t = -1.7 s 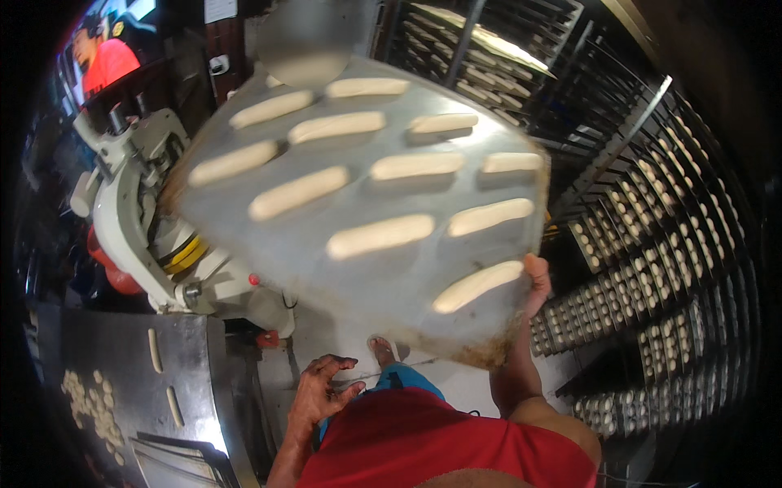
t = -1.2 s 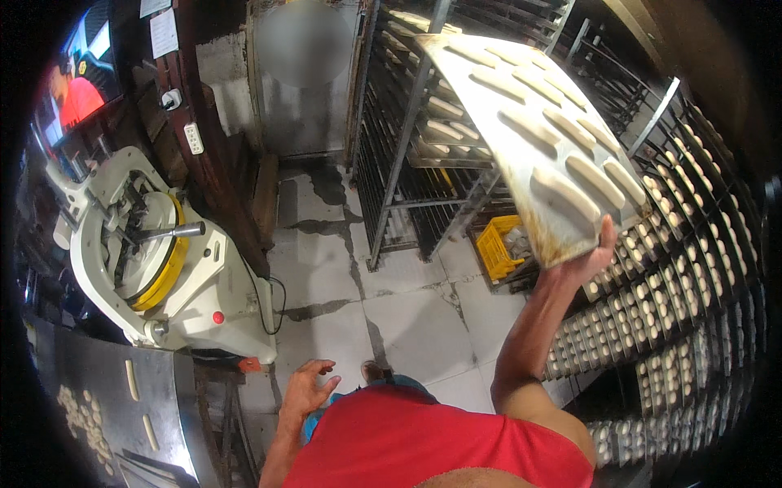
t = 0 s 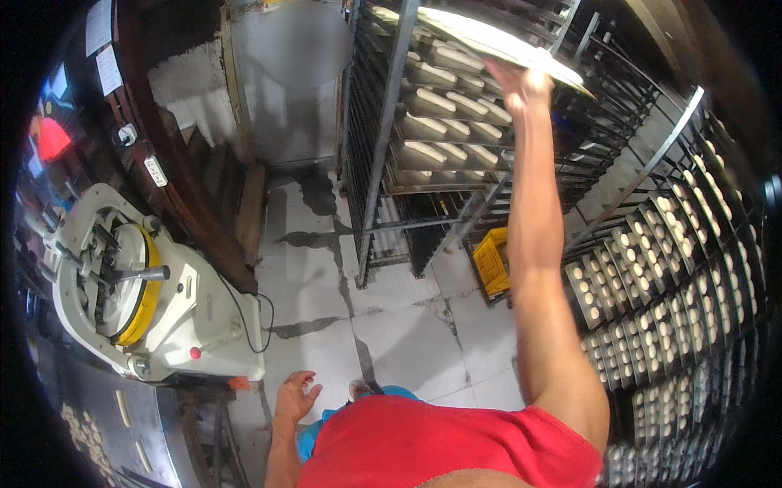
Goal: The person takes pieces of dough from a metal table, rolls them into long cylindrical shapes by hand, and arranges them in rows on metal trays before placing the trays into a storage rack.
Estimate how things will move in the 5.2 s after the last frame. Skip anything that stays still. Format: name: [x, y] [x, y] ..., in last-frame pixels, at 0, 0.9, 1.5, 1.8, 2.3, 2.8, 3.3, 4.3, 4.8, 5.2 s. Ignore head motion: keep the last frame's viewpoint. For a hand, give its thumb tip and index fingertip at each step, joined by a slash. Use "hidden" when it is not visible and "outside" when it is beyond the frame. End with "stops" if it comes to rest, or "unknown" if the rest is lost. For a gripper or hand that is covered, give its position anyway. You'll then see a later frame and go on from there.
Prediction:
rolled dough log: [143, 456] [143, 456] [141, 441] [133, 464] outside outside stops
rolled dough log: [123, 409] [123, 409] [123, 409] [123, 409] [123, 409] [123, 409] [123, 385] [133, 482] stops
piece of dough: hidden hidden hidden hidden hidden hidden hidden hidden [84, 428] [110, 410]
piece of dough: hidden hidden hidden [93, 410] [93, 410] [93, 410] [93, 410] [91, 398] [94, 395] [104, 369]
left hand: [319, 389]/[311, 376] [248, 465]/[238, 458] [150, 445]/[147, 446] [147, 474]/[143, 475] outside outside [132, 400]/[130, 400] unknown
right hand: [543, 51]/[529, 58] [217, 411]/[212, 402] [147, 430]/[140, 428] [135, 449]/[134, 448] outside [126, 439]/[121, 440] [130, 372]/[127, 370] [98, 399]/[90, 394] [99, 397]/[92, 393] [110, 369]/[104, 365]

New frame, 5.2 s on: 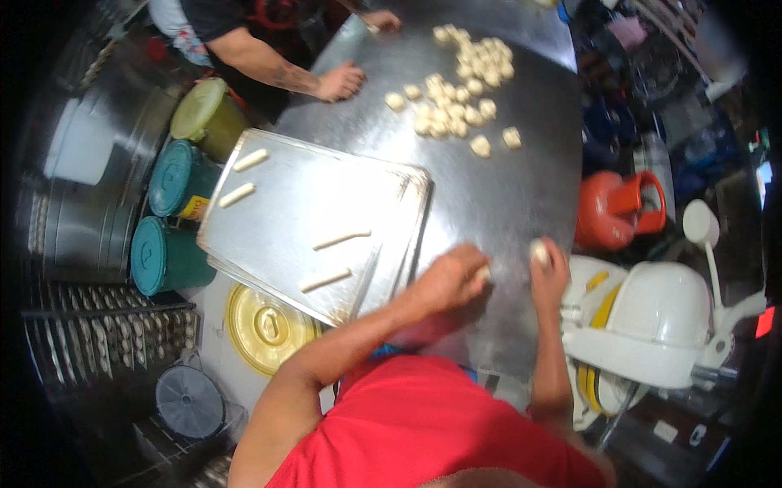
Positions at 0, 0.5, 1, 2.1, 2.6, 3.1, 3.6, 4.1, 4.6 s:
piece of dough: [539, 253] [529, 287] [519, 318] hidden hidden [517, 322] hidden hidden hidden
left hand: [478, 279]/[483, 264] [497, 283]/[502, 263] [503, 273]/[507, 256] [492, 287]/[489, 278] [488, 294]/[490, 266] [490, 306]/[497, 270] [491, 300]/[495, 268] [490, 298]/[486, 271] [503, 261]/[506, 230]
right hand: [535, 258]/[543, 243] [507, 268]/[519, 248] [508, 270]/[515, 250] [511, 289]/[515, 272] [508, 303]/[516, 284] [507, 307]/[518, 287] [508, 301]/[519, 284] [502, 304]/[515, 283] [508, 282]/[529, 257]

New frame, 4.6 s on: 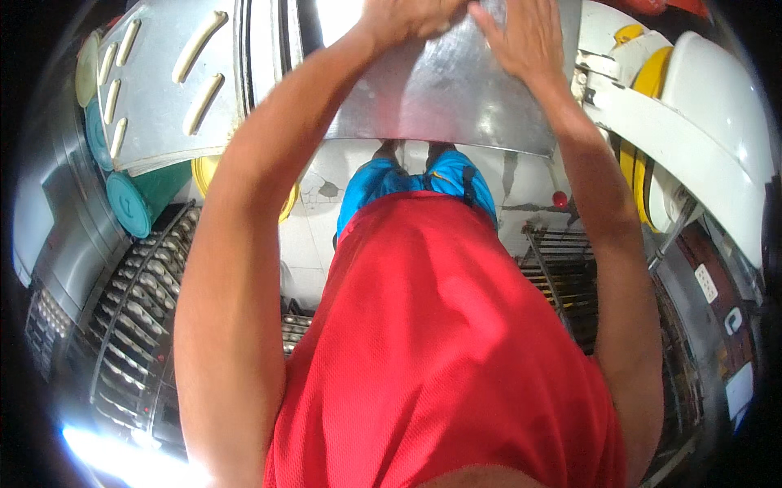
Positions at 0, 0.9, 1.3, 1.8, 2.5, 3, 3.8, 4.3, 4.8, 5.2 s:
piece of dough: hidden [424, 51] [423, 56] [421, 62] [427, 56] [182, 3] outside stops
piece of dough: hidden [523, 63] [522, 73] [520, 86] outside outside outside outside hidden hidden
piece of dough: hidden hidden hidden hidden hidden hidden outside outside [404, 31] hidden
piece of dough: hidden hidden hidden hidden hidden hidden hidden outside [519, 57] [511, 94]
left hand: outside [468, 58]/[447, 13] [476, 10]/outside [448, 92]/[428, 41] [389, 85]/[403, 56] [163, 25]/[150, 15] [150, 85]/[138, 74] [229, 38]/[209, 15] [397, 46]/[394, 22] [428, 10]/outside
right hand: [481, 17]/outside [475, 52]/[495, 15] outside [470, 116]/[492, 60] outside outside unknown

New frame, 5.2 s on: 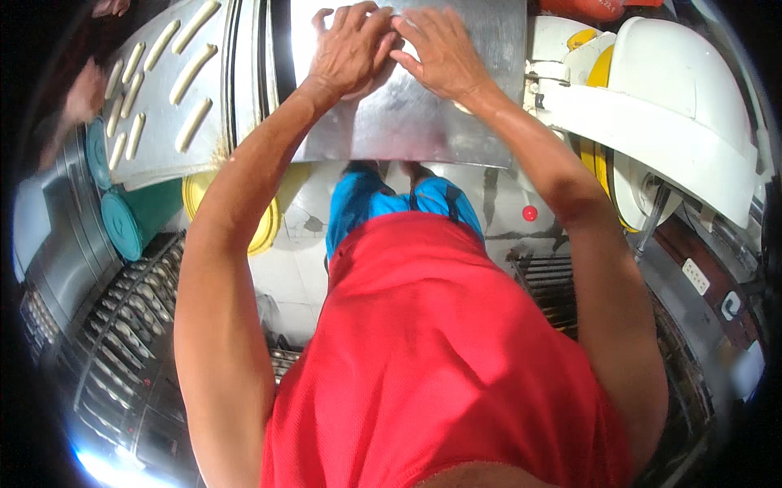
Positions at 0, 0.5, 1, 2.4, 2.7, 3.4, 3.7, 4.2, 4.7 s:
piece of dough: hidden hidden hidden hidden hidden hidden [372, 84] [360, 113] hidden
piece of dough: [462, 107] [462, 107] hidden hidden hidden hidden [458, 110] [462, 133] hidden
left hand: [386, 41]/[392, 12] [398, 42]/[403, 32] [400, 60]/[402, 40] [397, 66]/[398, 51] [388, 62]/[388, 51] [401, 54]/[397, 43] [401, 84]/[385, 42] [399, 128]/[373, 75] [414, 32]/outside
right hand: [407, 38]/[412, 1] [418, 58]/[423, 20] [423, 74]/[434, 35] [424, 85]/[429, 48] [426, 90]/[429, 60] [430, 77]/[439, 53] [433, 98]/[444, 69] [424, 134]/[446, 87] [431, 42]/[455, 8]

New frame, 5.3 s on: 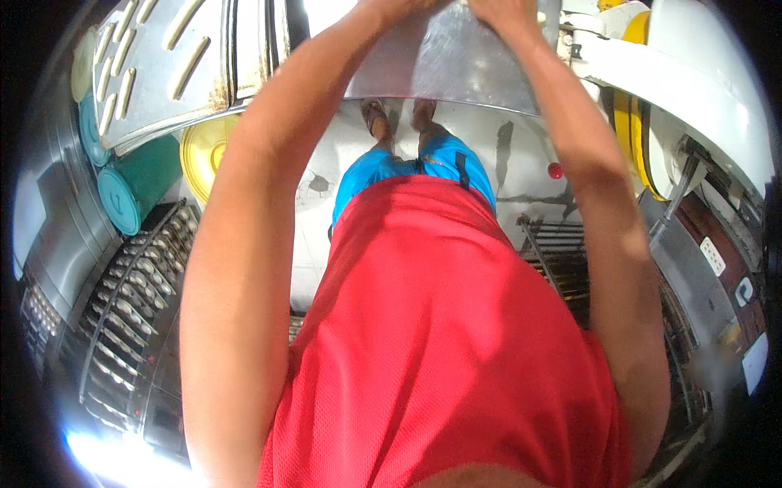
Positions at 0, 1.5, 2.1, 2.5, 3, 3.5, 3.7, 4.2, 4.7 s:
metal baking tray: [156, 59] [156, 59] [156, 59] [156, 59] [156, 59] [150, 68] [127, 81] [163, 111] [208, 199]
piece of dough: hidden outside [228, 39] [236, 35] [247, 35] stops
left hand: outside [376, 10]/outside [159, 102]/[148, 88] [149, 109]/[138, 100] [214, 115]/[215, 107] [176, 119]/[183, 108] [152, 114]/[159, 93] [210, 187]/[207, 140] [265, 265]/[281, 245]
right hand: outside outside [158, 55]/[142, 45] [165, 42]/[156, 38] [182, 16]/[175, 8] outside outside [152, 63]/[130, 26] [222, 131]/[238, 78]

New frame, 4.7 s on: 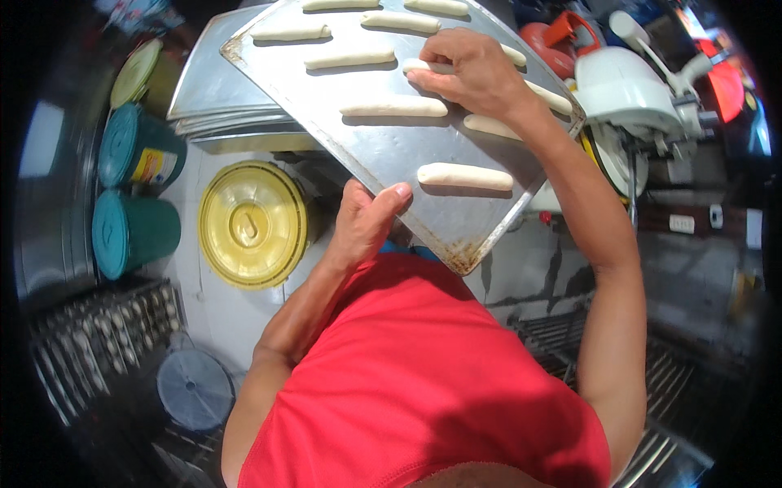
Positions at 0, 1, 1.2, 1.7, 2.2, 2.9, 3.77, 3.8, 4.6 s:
metal baking tray: [403, 98] [602, 449] outside outside outside [663, 466] hidden hidden hidden
piece of dough: [430, 70] [608, 453] [608, 453] [608, 453] hidden hidden hidden hidden hidden
left hand: [400, 183]/[409, 179] [541, 459]/[562, 428] [572, 484]/[574, 472] [590, 473]/[604, 459] [595, 411]/[600, 402] [580, 380]/[586, 367] [458, 167]/[448, 147] [455, 158]/[444, 139] [434, 135]/[432, 123]
right hand: [416, 78]/[429, 62] outside/[555, 482] outside outside outside [633, 484]/[642, 466] [505, 234]/[512, 207] [501, 221]/[507, 194] outside

